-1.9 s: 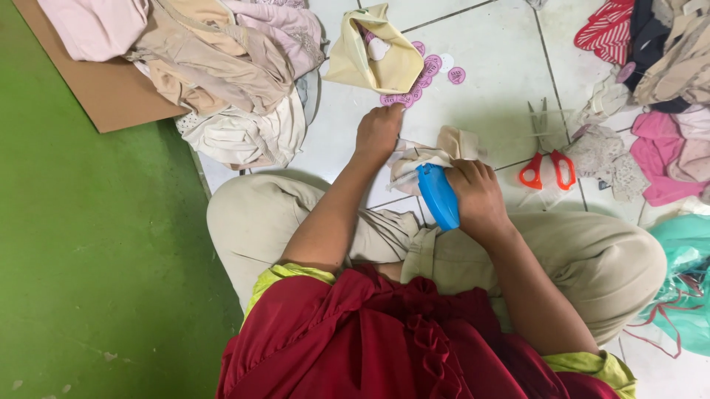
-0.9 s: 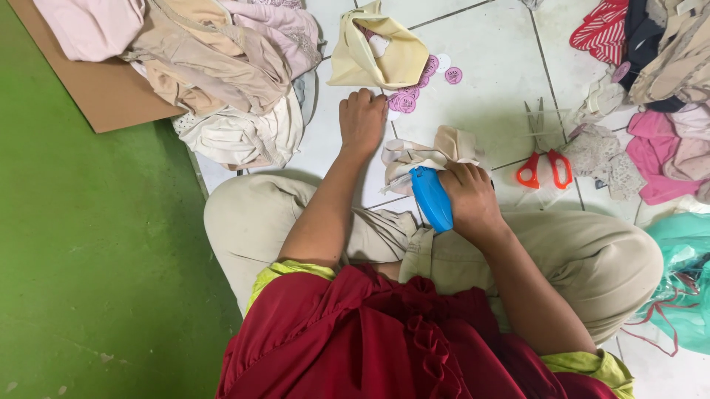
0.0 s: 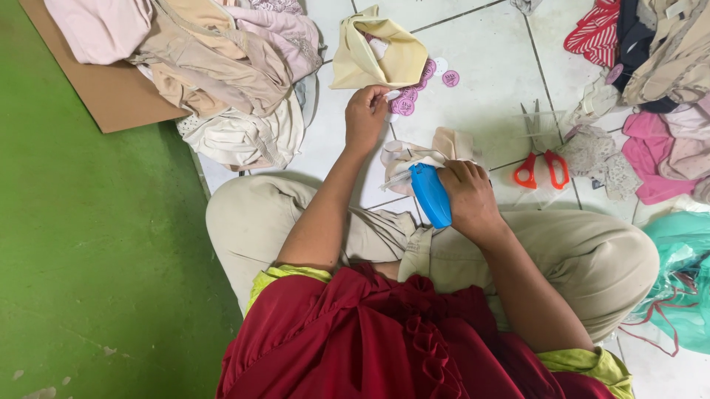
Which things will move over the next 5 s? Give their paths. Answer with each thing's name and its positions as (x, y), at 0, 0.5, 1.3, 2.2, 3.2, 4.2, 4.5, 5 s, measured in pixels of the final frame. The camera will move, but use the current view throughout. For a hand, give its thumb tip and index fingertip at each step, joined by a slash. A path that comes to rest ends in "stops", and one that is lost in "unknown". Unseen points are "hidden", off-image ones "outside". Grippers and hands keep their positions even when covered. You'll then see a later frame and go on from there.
blue tagging gun: (430, 195) (443, 188) (437, 216) (439, 212) (438, 211) stops
cream and beige underwear: (424, 157) (423, 159) (419, 181) stops
round white and purple tag: (392, 95) (417, 111) (404, 161) stops
left hand: (384, 98)/(387, 92) (406, 115)/(410, 106) (395, 165)/(397, 157) stops
right hand: (430, 194)/(437, 174) (440, 191)/(442, 170) (424, 212)/(424, 198) (427, 208)/(425, 196) (427, 208)/(423, 197) (426, 210)/(423, 198) (426, 211)/(422, 200) (424, 214)/(420, 203)

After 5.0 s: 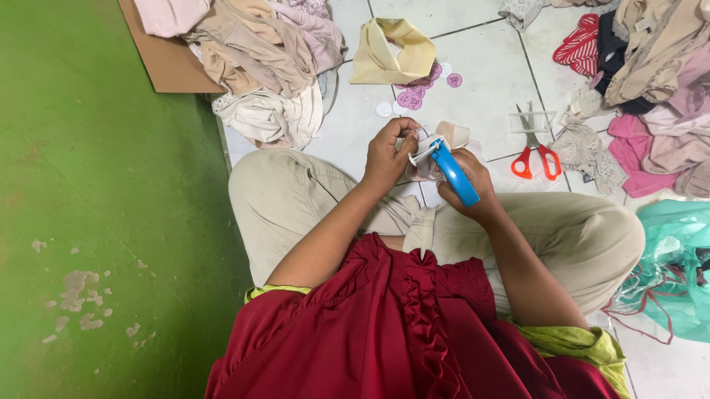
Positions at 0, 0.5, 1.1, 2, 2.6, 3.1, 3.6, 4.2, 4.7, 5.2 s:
blue tagging gun: (455, 173) (455, 172) (456, 172) (454, 170) (454, 170) (448, 164) (492, 151) (620, 91) (654, 92) (534, 100)
cream and beige underwear: (437, 144) (435, 144) (434, 144) (435, 149) (429, 148) (431, 148) (426, 153) (504, 120) (667, 73) (667, 73)
round white and purple tag: (420, 132) (417, 130) (417, 131) hidden hidden hidden (385, 120) hidden hidden hidden
left hand: (415, 133)/(418, 128) (417, 130)/(416, 126) (417, 132)/(415, 128) (425, 144)/(427, 134) (423, 145)/(429, 135) (416, 141)/(422, 129) (393, 135)/(397, 122) (424, 155)/(430, 148) (404, 149)/(407, 145) (322, 80)/(302, 55)
right hand: (438, 180)/(435, 168) (436, 181)/(434, 166) (436, 181)/(436, 167) (433, 176)/(440, 165) (430, 173)/(440, 169) (427, 178)/(436, 169) (456, 164)/(462, 154) (538, 159)/(541, 117) (615, 97)/(637, 83) (537, 111)/(544, 95)

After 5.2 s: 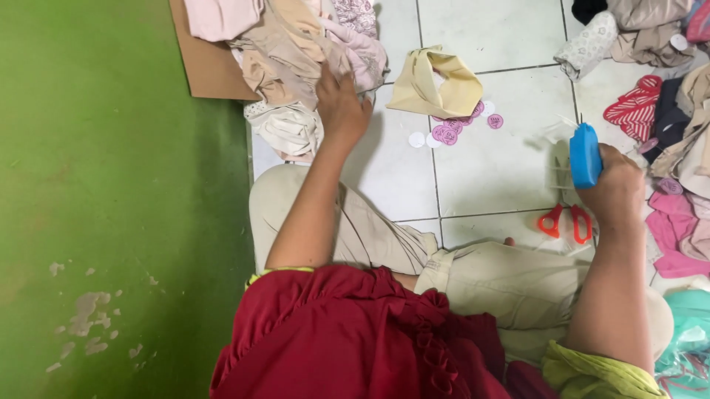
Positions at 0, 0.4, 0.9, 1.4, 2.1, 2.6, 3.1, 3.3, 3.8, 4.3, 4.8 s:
blue tagging gun: (585, 156) (568, 162) (507, 199) (581, 200) (645, 216) (552, 201) (558, 200) (592, 199) (566, 196) (580, 196) (602, 198)
pale beige underwear: (300, 53) (311, 68) (458, 193) (477, 207) (519, 207) (472, 216) (474, 197) (488, 200) (489, 207) (504, 205) (509, 223)
left hand: (365, 102)/(349, 75) (340, 92)/(318, 63) (452, 194)/(453, 159) (401, 199)/(405, 179) (462, 203)/(464, 192) (437, 182)/(441, 190) (440, 183)/(439, 175) (432, 192)/(426, 165) (434, 188)/(421, 182) (423, 181)/(431, 183) (433, 204)/(443, 197)
right hand: (586, 168)/(596, 152) (571, 176)/(580, 158) (499, 195)/(500, 196) (537, 200)/(553, 194) (585, 217)/(600, 198) (508, 211)/(517, 204) (524, 195)/(531, 193) (544, 194)/(562, 189) (541, 201)/(554, 192) (555, 186)/(606, 184) (590, 196)/(649, 189)

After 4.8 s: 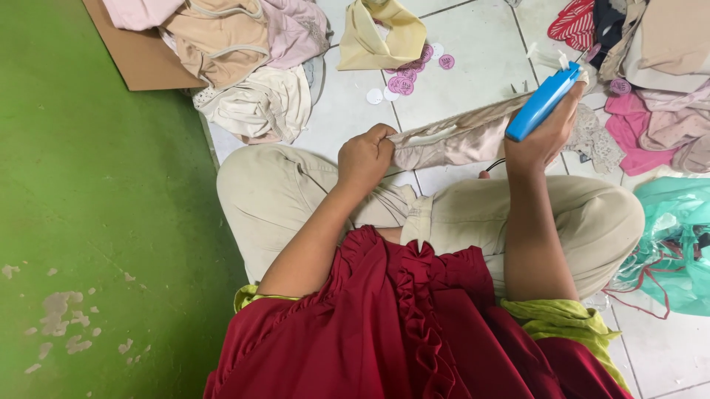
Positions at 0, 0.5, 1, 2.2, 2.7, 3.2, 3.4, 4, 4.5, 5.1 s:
blue tagging gun: (543, 103) (531, 104) (534, 103) (449, 165) (431, 166) (432, 163) (428, 160) (429, 153) (427, 154) (422, 158)
pale beige underwear: (455, 140) (450, 145) (448, 129) (422, 142) (427, 137) (428, 135) (427, 134) (420, 140) (405, 133) (426, 123)
left hand: (384, 142)/(394, 135) (404, 156)/(422, 136) (377, 122)/(385, 118) (384, 128)/(390, 128) (388, 130)/(395, 128) (390, 130)/(396, 127) (397, 134)/(394, 122) (390, 129)/(400, 122) (365, 100)/(366, 93) (403, 95)/(400, 86)
right hand: (533, 105)/(582, 82) (533, 96)/(575, 75) (526, 108)/(546, 75) (453, 182)/(443, 159) (436, 183)/(423, 146) (431, 182)/(424, 146) (425, 175)/(421, 140) (414, 158)/(414, 141) (418, 154)/(421, 137) (412, 168)/(414, 136)

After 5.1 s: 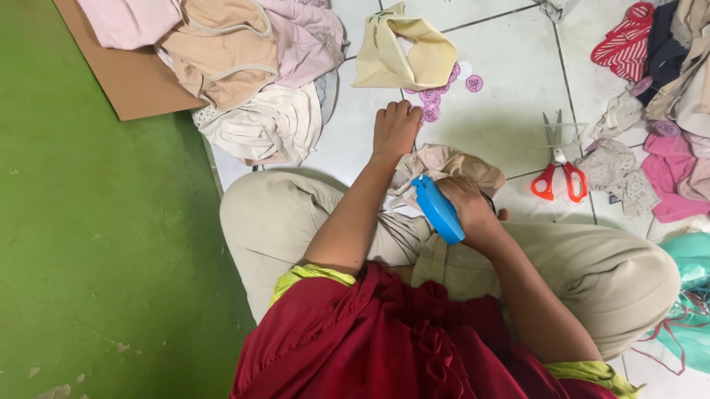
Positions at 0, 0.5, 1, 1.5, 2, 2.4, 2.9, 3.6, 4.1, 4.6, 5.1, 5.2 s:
blue tagging gun: (439, 209) (438, 207) (447, 201) (463, 214) (452, 230) (456, 228) (461, 224) (451, 215) (515, 209) (586, 164) outside outside
pale beige underwear: (446, 172) (446, 175) (446, 184) (446, 254) (445, 281) (447, 285) (444, 284) (424, 267) (419, 262) (493, 220) hidden hidden
round white and purple tag: hidden hidden (409, 96) (438, 122) (423, 138) (432, 149) (433, 153) (402, 139) (372, 127) hidden hidden hidden
left hand: (419, 123)/(417, 112) (413, 122)/(412, 100) (406, 101)/(408, 99) (434, 155)/(435, 143) (420, 185)/(417, 173) (425, 196)/(427, 186) (423, 201)/(428, 190) (394, 175)/(396, 164) (371, 165)/(373, 150) (431, 204)/(437, 188) (402, 172)/(407, 161) (401, 169)/(404, 159)
right hand: (428, 220)/(433, 184) (432, 218)/(433, 184) (441, 211)/(442, 186) (444, 218)/(446, 203) (438, 236)/(438, 220) (435, 236)/(436, 222) (429, 238)/(436, 222) (427, 234)/(430, 218) (463, 218)/(476, 202) (540, 184)/(546, 167) outside (680, 157)/(690, 145)

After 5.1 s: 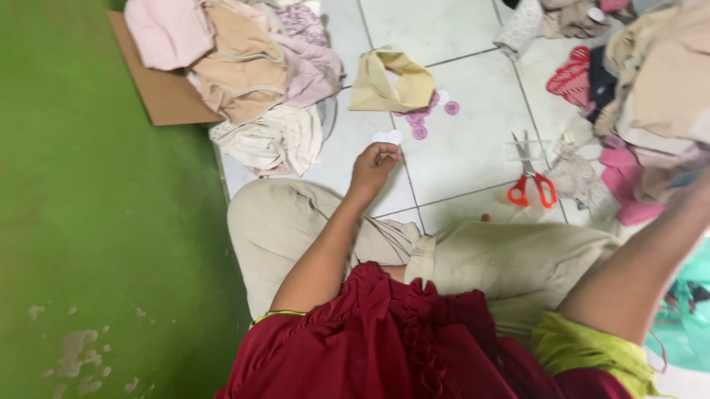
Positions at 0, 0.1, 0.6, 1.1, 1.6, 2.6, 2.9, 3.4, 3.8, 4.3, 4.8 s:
blue tagging gun: (690, 175) (659, 140) (456, 146) (465, 148) (454, 190) (568, 149) (481, 160) (466, 162) (478, 164) (501, 180) (450, 200)
peach underwear with white trim: (242, 64) (242, 64) (242, 64) (191, 64) (413, 196) (431, 172) (421, 170) (416, 168) (438, 175) (412, 211) (414, 213)
left hand: (393, 162)/(397, 153) (392, 160)/(395, 152) (311, 101)/(291, 74) (258, 71)/(208, 30) (434, 225)/(412, 159) (377, 167)/(376, 159) (383, 198)/(384, 184) (387, 186)/(382, 180) (428, 169)/(429, 159) (415, 195)/(407, 163) (413, 204)/(416, 190)
right hand: (695, 149)/(682, 145) (626, 147)/(632, 136) (461, 157)/(466, 149) (464, 165)/(472, 146) (431, 193)/(439, 174) (528, 160)/(544, 151) (461, 180)/(470, 166) (447, 189)/(460, 171) (457, 165)/(478, 159) (464, 176)/(480, 171) (424, 201)/(436, 190)

